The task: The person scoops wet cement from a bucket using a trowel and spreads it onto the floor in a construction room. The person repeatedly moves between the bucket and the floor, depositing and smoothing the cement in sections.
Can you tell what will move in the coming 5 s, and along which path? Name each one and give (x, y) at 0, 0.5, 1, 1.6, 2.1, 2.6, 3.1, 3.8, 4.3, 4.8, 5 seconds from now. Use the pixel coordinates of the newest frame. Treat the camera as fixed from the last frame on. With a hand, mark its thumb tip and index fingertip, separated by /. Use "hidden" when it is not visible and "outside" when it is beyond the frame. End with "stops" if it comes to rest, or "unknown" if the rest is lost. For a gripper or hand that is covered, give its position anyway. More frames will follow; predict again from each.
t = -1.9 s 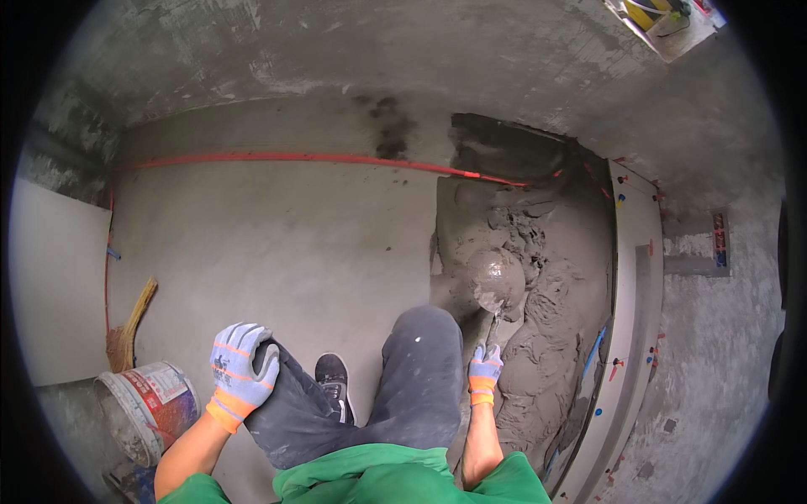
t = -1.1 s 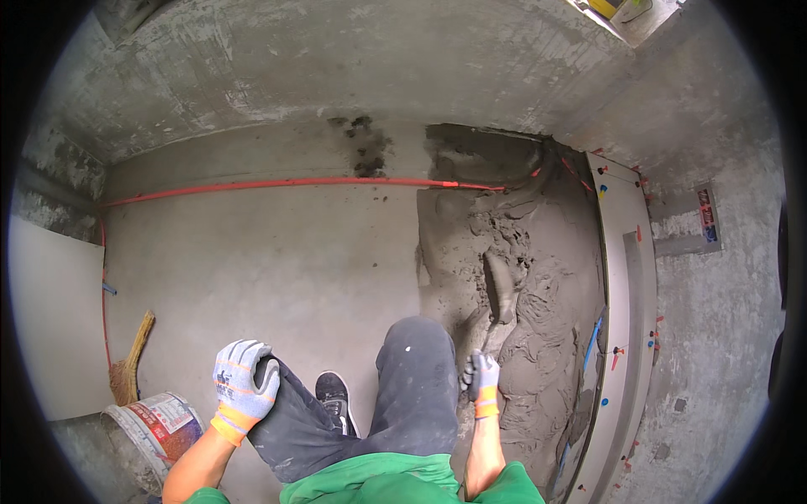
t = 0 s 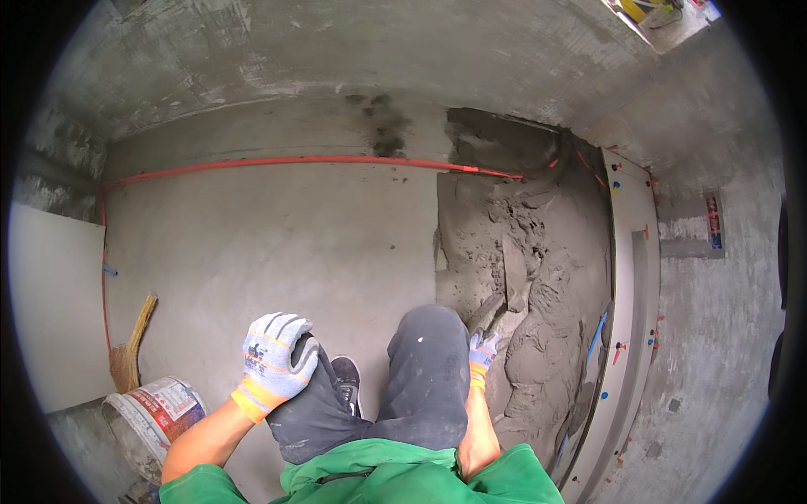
long-handled round metal ladle: (513, 276) (481, 239) (152, 410) (190, 398) (171, 404) (154, 424) (142, 441) (133, 453) outside outside (167, 494)
left hand: (311, 347)/(309, 327) (327, 443)/(315, 431) outside outside outside outside outside outside outside outside outside
right hand: (477, 332)/(493, 333) (495, 334)/(489, 352) (208, 464)/(228, 472) (211, 418)/(220, 429) (194, 429)/(203, 439) (184, 453)/(199, 463) (189, 480)/(199, 484) (181, 492)/(188, 495) outside outside (189, 499)/(190, 496)

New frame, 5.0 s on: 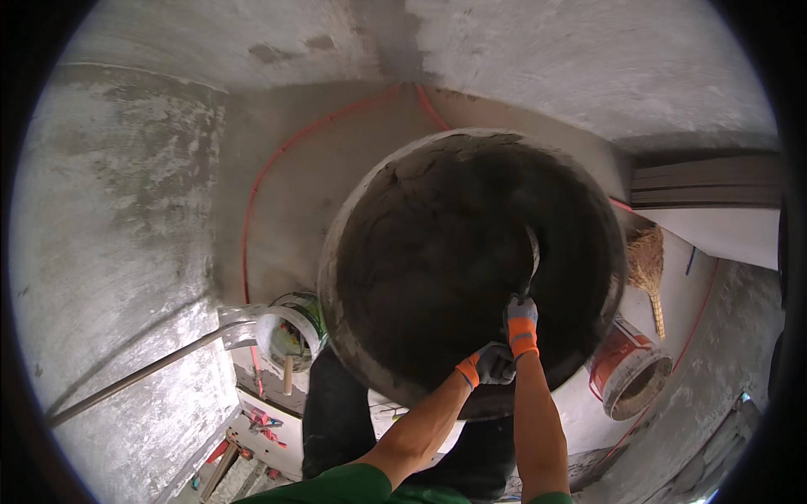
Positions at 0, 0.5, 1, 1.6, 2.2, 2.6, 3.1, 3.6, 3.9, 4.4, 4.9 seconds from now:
long-handled round metal ladle: (527, 257) (432, 234) (431, 219) (464, 281) (612, 491) outside outside outside (658, 502) (598, 401) (479, 315)
left hand: (516, 351)/(509, 357) (433, 318)/(433, 321) (438, 311)/(436, 314) (474, 413)/(476, 409) outside outside/(567, 490) (544, 484)/(535, 473) outside outside (520, 493)/(510, 493) (432, 384)/(428, 386)
right hand: (513, 297)/(517, 298) (426, 269)/(432, 280) (420, 257)/(427, 269) (452, 348)/(448, 371) (580, 500)/outside outside outside outside outside (546, 428)/(538, 431) (436, 327)/(435, 337)

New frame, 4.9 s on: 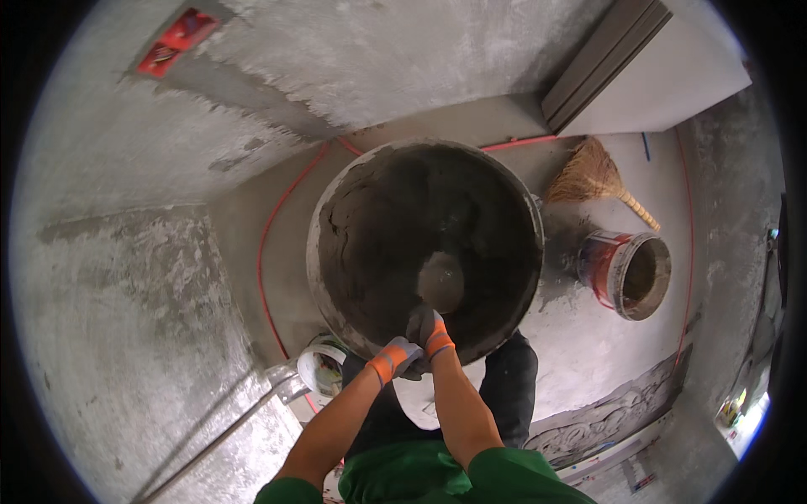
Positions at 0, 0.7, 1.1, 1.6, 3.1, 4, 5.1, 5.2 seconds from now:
long-handled round metal ladle: (440, 283) (467, 253) (495, 247) (483, 285) (704, 444) (677, 399) (462, 210) (463, 208)
left hand: (421, 351)/(421, 356) (456, 297)/(448, 295) (459, 310)/(453, 313) (451, 401)/(444, 394) (624, 411)/(617, 407) (535, 478)/(531, 472) (449, 307)/(449, 314) (452, 305)/(450, 313)
right hand: (415, 309)/(417, 317) (450, 268)/(450, 273) (462, 268)/(461, 274) (446, 334)/(443, 341) (694, 439)/(694, 440) (656, 415)/(652, 426) (452, 264)/(452, 266) (454, 263)/(454, 266)

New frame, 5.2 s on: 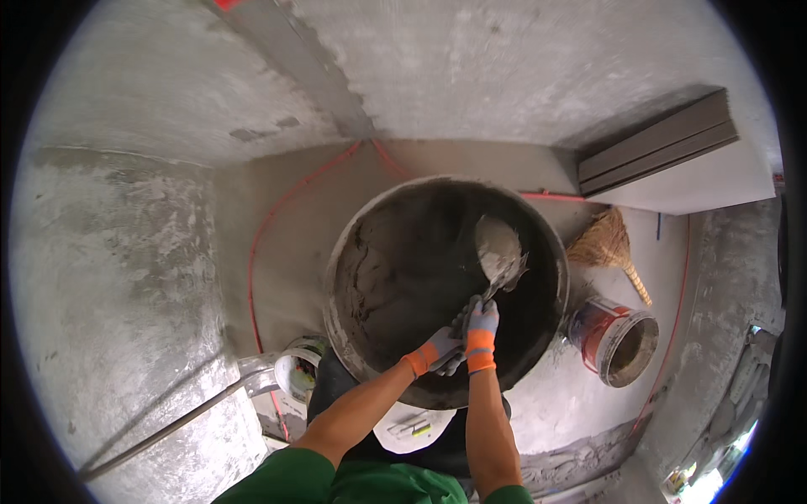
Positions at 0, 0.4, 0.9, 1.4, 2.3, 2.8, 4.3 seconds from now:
long-handled round metal ladle: (498, 255) (422, 260) (443, 234) (507, 269) (580, 444) outside (660, 496)
left hand: (467, 345)/(461, 352) (414, 345)/(416, 349) (455, 292)/(452, 292) (469, 334)/(469, 334) outside outside outside
right hand: (474, 304)/(474, 306) (410, 292)/(410, 297) (443, 246)/(437, 253) (472, 284)/(466, 292) (534, 485)/(528, 490) outside outside

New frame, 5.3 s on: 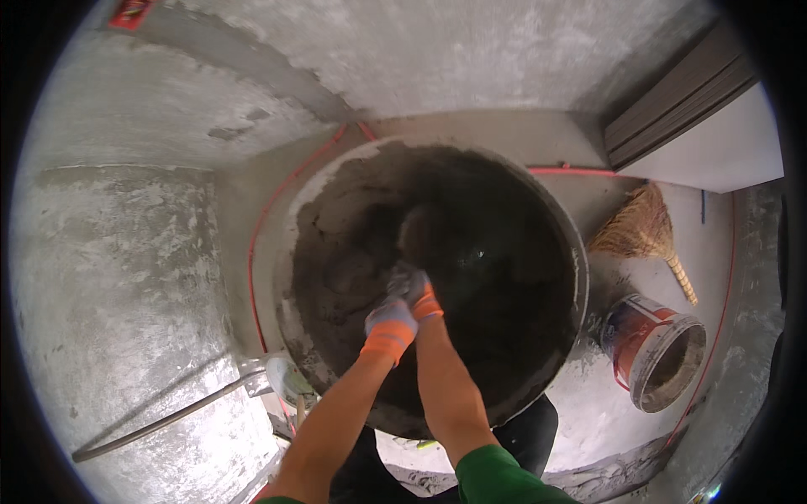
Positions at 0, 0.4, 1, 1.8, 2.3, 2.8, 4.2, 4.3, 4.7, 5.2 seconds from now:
long-handled round metal ladle: (420, 236) (486, 250) (528, 281) (637, 499) outside hidden (395, 338) (383, 303) (449, 265) (496, 267)
left hand: (411, 316)/(399, 304) (477, 324)/(456, 307) (467, 383)/(462, 367) outside outside outside (380, 446)/(359, 433) (368, 405)/(353, 391) (432, 321)/(428, 320) (478, 345)/(462, 342)
right hand: (400, 261)/(403, 271) (464, 266)/(464, 277) (481, 318)/(479, 326) outside outside outside (360, 381)/(364, 394) (354, 337)/(360, 350) (428, 281)/(432, 289) (465, 304)/(464, 310)

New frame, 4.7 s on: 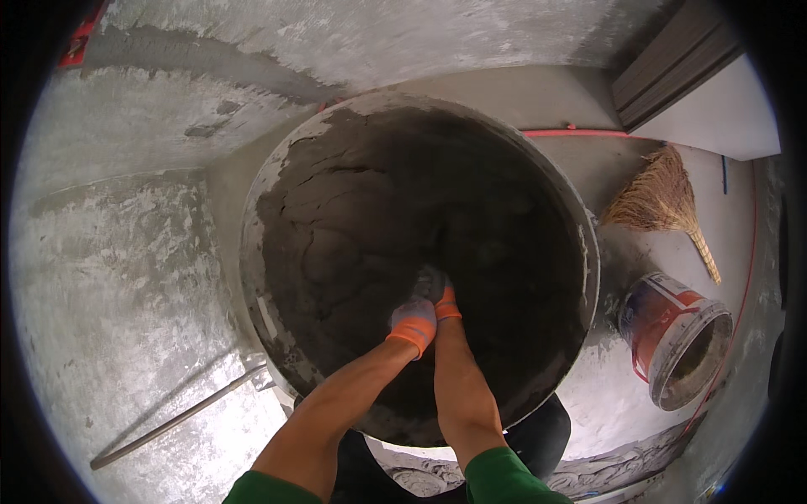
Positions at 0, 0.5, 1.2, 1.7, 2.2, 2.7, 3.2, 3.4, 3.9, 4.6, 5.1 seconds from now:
long-handled round metal ladle: (444, 246) (497, 246) (532, 303) outside outside hidden hidden hidden (338, 310) (431, 281) (484, 320)
left hand: (426, 311)/(422, 309) (477, 336)/(461, 332) (467, 448)/(458, 415) outside outside outside unknown
right hand: (423, 265)/(427, 274) (467, 287)/(466, 293) (480, 367)/(472, 372) outside outside unknown

